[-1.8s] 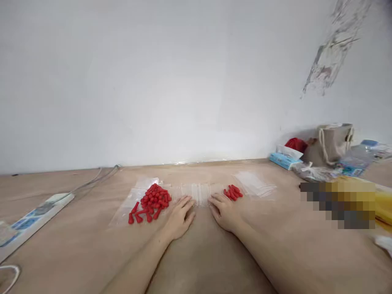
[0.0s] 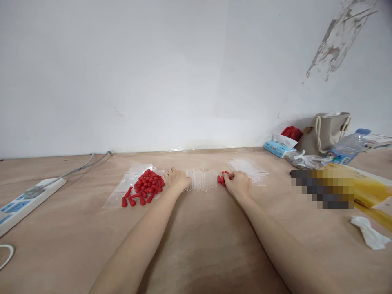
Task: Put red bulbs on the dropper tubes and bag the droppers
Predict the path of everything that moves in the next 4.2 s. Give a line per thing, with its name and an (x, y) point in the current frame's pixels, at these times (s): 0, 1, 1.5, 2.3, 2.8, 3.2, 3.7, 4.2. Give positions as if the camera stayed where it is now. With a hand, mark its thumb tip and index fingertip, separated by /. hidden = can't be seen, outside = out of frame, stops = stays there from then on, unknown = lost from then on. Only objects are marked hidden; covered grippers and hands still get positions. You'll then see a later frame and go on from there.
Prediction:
red rubber bulb: (228, 176) (199, 195) (199, 198) (199, 200) (202, 197) (201, 201) (201, 195) (225, 163)
clear dropper tube: (176, 178) (187, 196) (188, 198) (189, 200) (189, 198) (190, 201) (190, 197) (224, 182)
left hand: (188, 177)/(183, 177) (182, 199)/(189, 195) (181, 202)/(191, 196) (181, 203)/(192, 198) (185, 200)/(188, 196) (185, 202)/(187, 202) (186, 200)/(189, 199) (188, 207)/(193, 202)
right hand: (226, 173)/(228, 180) (202, 197)/(195, 195) (200, 199)/(194, 197) (199, 203)/(196, 203) (200, 199)/(199, 197) (198, 203)/(199, 204) (198, 199)/(196, 197) (225, 165)/(225, 159)

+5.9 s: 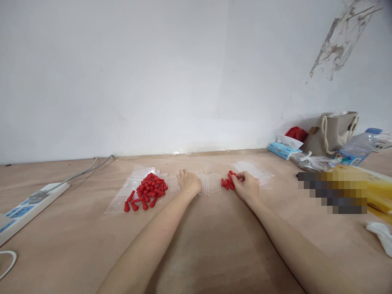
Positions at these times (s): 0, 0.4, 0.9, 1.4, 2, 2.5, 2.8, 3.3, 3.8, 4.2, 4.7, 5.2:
red rubber bulb: (235, 180) (214, 186) (203, 200) (204, 203) (204, 206) (204, 207) (202, 208) (214, 175) (233, 167) (236, 175) hidden hidden
clear dropper tube: (186, 179) (190, 192) (189, 200) (193, 202) (193, 206) (194, 206) (194, 207) (207, 189) (237, 180) (238, 187) stops
red rubber bulb: hidden hidden hidden hidden hidden hidden hidden hidden hidden hidden (232, 169) (223, 190)
left hand: (198, 178)/(194, 180) (185, 195)/(188, 193) (185, 203)/(190, 200) (184, 206)/(194, 201) (184, 207)/(195, 204) (189, 209)/(197, 206) (190, 209)/(198, 206) (191, 207)/(195, 195) (191, 208)/(196, 206) (191, 208)/(195, 206) (193, 183)/(193, 182) (209, 177)/(205, 176)
right hand: (234, 175)/(236, 177) (216, 189)/(211, 185) (205, 202)/(199, 199) (204, 205)/(199, 204) (205, 208)/(201, 208) (202, 209)/(200, 210) (201, 209)/(198, 210) (211, 180)/(211, 172) (232, 169)/(230, 166) (237, 173)/(241, 176) (232, 169)/(234, 175) (226, 193)/(226, 189)

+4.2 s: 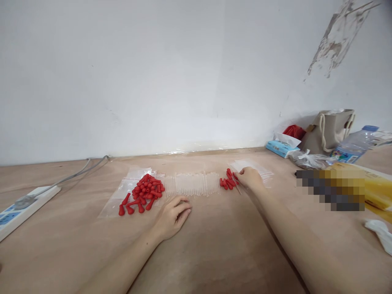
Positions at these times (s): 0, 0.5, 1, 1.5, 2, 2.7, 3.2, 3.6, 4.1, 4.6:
red rubber bulb: hidden (231, 168) (223, 191) (225, 189) (204, 199) (202, 203) (202, 206) (205, 203) (204, 208) (201, 208)
clear dropper tube: hidden hidden hidden (199, 176) (184, 204) (189, 205) (191, 206) (193, 204) (194, 208) (192, 209)
left hand: (189, 210)/(193, 209) (191, 184)/(190, 183) (207, 178)/(203, 177) (209, 173)/(202, 174) (175, 207)/(182, 203) (182, 209)/(189, 203) (181, 210)/(193, 203) (181, 209)/(194, 202) (184, 211)/(195, 206) (186, 212)/(195, 207)
right hand: (235, 172)/(239, 176) (231, 169)/(233, 175) (225, 194)/(225, 190) (226, 193)/(222, 190) (205, 202)/(201, 199) (203, 207)/(198, 206) (203, 208)/(197, 209) (203, 207)/(201, 209) (202, 212)/(200, 211) (198, 213)/(197, 213)

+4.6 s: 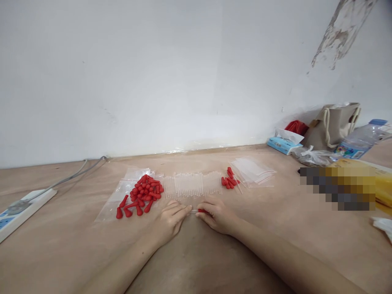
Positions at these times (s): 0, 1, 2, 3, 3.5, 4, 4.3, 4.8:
red rubber bulb: (202, 211) (233, 164) (237, 169) (231, 169) (237, 171) stops
clear dropper tube: (192, 211) (241, 176) (244, 180) stops
red rubber bulb: hidden hidden hidden hidden (211, 201) (213, 201) (210, 202) (202, 211)
clear dropper tube: hidden hidden hidden hidden hidden (174, 179) (182, 202) (189, 210)
left hand: (186, 214)/(195, 208) (188, 211)/(193, 208) (189, 211)/(193, 211) (185, 209)/(189, 207) (179, 179)/(176, 181) (178, 177)/(177, 183) (179, 205)/(180, 206) (183, 213)/(190, 207)
right hand: (198, 214)/(197, 214) (233, 166)/(232, 165) (235, 168)/(237, 169) (232, 170)/(236, 174) (213, 204)/(212, 201) (215, 204)/(209, 200) (210, 206)/(208, 203) (201, 213)/(198, 211)

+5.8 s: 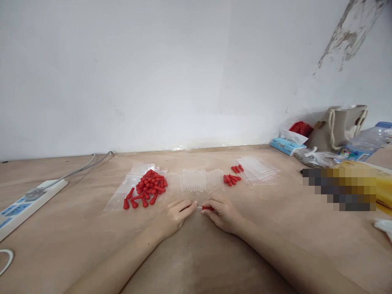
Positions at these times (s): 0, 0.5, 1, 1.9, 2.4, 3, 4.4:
red rubber bulb: (206, 207) (205, 207) (231, 170) (237, 165) (240, 168) stops
clear dropper tube: (195, 207) (194, 207) (217, 183) hidden hidden hidden (245, 179)
red rubber bulb: hidden hidden hidden hidden (235, 178) (239, 176) (205, 200)
clear dropper tube: hidden hidden hidden hidden hidden (176, 178) (186, 199)
left hand: (187, 210)/(200, 205) (192, 211)/(201, 205) (189, 204)/(189, 189) (189, 205)/(193, 205) (184, 194)/(186, 193) (184, 175)/(179, 176) (182, 205)/(186, 200)
right hand: (204, 211)/(202, 211) (202, 210)/(202, 209) (229, 169)/(231, 171) (232, 166)/(234, 163) (236, 177)/(239, 180) (238, 175)/(240, 181) (205, 204)/(199, 197)

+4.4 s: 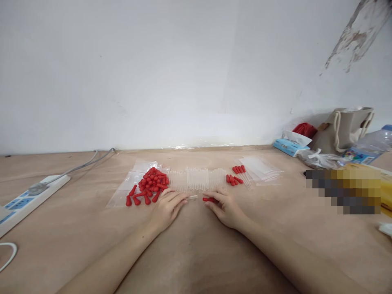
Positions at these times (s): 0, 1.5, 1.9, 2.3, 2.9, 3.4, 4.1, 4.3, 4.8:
red rubber bulb: (208, 199) (205, 206) (204, 202) (238, 162) (237, 169) (242, 170) stops
clear dropper tube: (189, 198) (194, 206) (194, 203) (232, 179) hidden hidden (248, 181) stops
red rubber bulb: hidden hidden hidden hidden hidden (237, 180) (217, 184) (218, 183) (211, 195)
clear dropper tube: hidden hidden hidden hidden hidden hidden (185, 176) (188, 172) (197, 197)
left hand: (185, 203)/(189, 198) (188, 209)/(199, 204) (192, 209)/(200, 203) (193, 206)/(197, 196) (194, 206)/(198, 205) (189, 192)/(189, 195) (189, 176)/(186, 178) (190, 173)/(187, 178) (189, 200)/(194, 197)
right hand: (208, 203)/(203, 196) (204, 210)/(200, 209) (203, 207)/(198, 206) (236, 163)/(233, 158) (238, 169)/(240, 171) (238, 177)/(242, 182) (219, 184)/(222, 190) (220, 186)/(218, 183) (212, 198)/(205, 195)

